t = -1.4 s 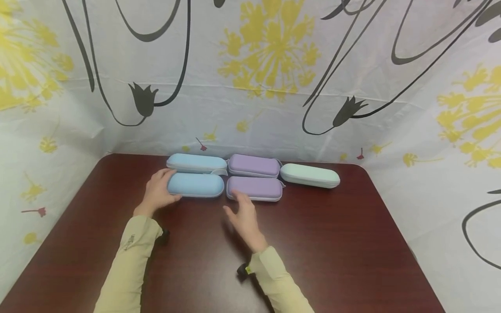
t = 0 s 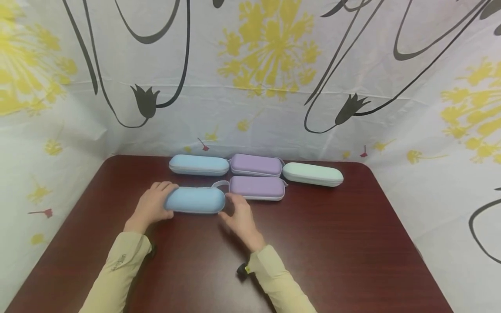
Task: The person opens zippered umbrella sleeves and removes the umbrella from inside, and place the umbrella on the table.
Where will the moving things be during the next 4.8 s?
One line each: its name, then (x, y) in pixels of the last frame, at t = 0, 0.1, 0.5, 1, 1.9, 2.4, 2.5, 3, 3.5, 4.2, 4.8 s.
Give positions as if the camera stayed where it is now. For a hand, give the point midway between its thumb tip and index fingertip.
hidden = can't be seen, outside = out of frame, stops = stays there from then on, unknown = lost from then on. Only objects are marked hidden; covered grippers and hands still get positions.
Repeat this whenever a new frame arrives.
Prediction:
light blue zippered umbrella case: (192, 200) (191, 203) (194, 209) (199, 213) (222, 220) (233, 220) stops
left hand: (180, 198) (180, 201) (181, 207) (186, 211) (209, 219) (221, 218) stops
right hand: (228, 203) (227, 204) (225, 209) (229, 213) (252, 221) (264, 221) (265, 222) (268, 210) (265, 208) (271, 212) (277, 219)

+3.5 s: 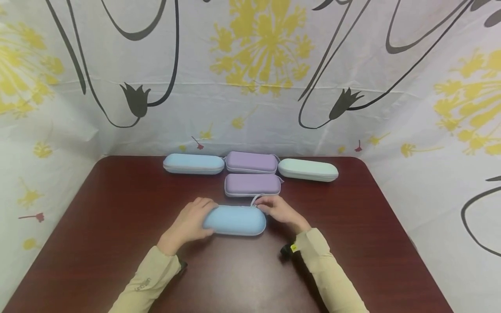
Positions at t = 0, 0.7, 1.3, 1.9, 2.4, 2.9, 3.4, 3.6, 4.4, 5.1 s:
left hand: (221, 217) (221, 217) (221, 217) (216, 217) (213, 214) (212, 214) (212, 216) (212, 218) (214, 229) (217, 240)
right hand: (261, 206) (267, 209) (273, 216) (274, 218) (275, 221) (275, 224) (273, 230) (272, 231) (268, 232) (264, 232)

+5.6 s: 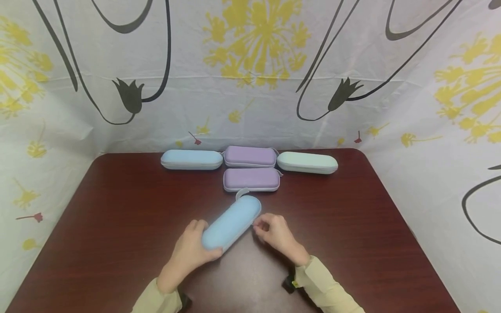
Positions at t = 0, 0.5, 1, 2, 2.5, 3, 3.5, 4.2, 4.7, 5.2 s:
light blue zippered umbrella case: (231, 225) (233, 228) (234, 234) (233, 235) (230, 235) (231, 235) (233, 237) (237, 237) (240, 238) (242, 237)
left hand: (219, 240) (224, 244) (229, 248) (229, 244) (228, 203) (239, 207) (236, 212) (233, 216) stops
right hand: (259, 227) (258, 228) (257, 231) (255, 235) (254, 234) (255, 234) (256, 234) (260, 235) (263, 236) (268, 237)

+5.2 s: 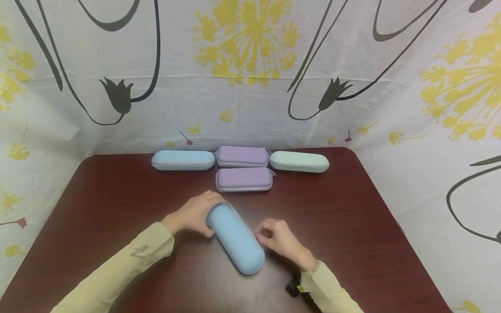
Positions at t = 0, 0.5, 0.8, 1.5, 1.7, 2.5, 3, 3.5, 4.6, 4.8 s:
light blue zippered umbrella case: (235, 237) (237, 235) (238, 233) (240, 231) (241, 230) (242, 222) (241, 220) (239, 219) stops
right hand: (261, 236) (266, 237) (270, 236) (278, 236) (280, 234) (288, 232) (285, 234) (285, 233) (273, 235) (266, 235)

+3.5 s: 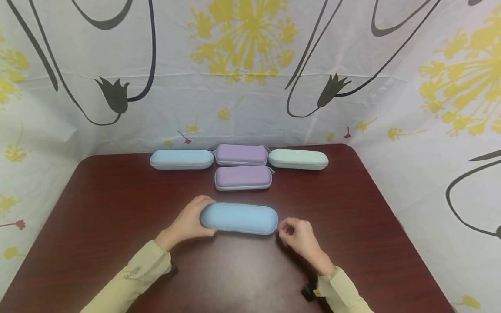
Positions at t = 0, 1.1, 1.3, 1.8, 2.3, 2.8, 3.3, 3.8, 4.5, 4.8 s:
light blue zippered umbrella case: (239, 218) (239, 215) (239, 215) (240, 215) (239, 215) (239, 215) (238, 217) (238, 224) (232, 233) (234, 233)
left hand: (221, 217) (221, 215) (221, 215) (221, 216) (220, 216) (221, 216) (221, 217) (222, 213) (227, 205) (226, 204)
right hand: (285, 231) (272, 233) (265, 233) (246, 235) (237, 235) (236, 235) (261, 212) (265, 232) (250, 255) (250, 232)

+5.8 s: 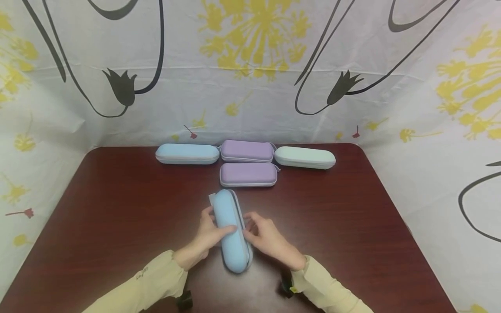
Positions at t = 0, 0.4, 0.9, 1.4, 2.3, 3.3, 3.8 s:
folded blue umbrella: hidden hidden (239, 231) (239, 232) (245, 232) (253, 233) (261, 237)
right hand: (248, 225) (247, 227) (249, 228) (241, 213) (242, 218) (253, 216) (258, 220)

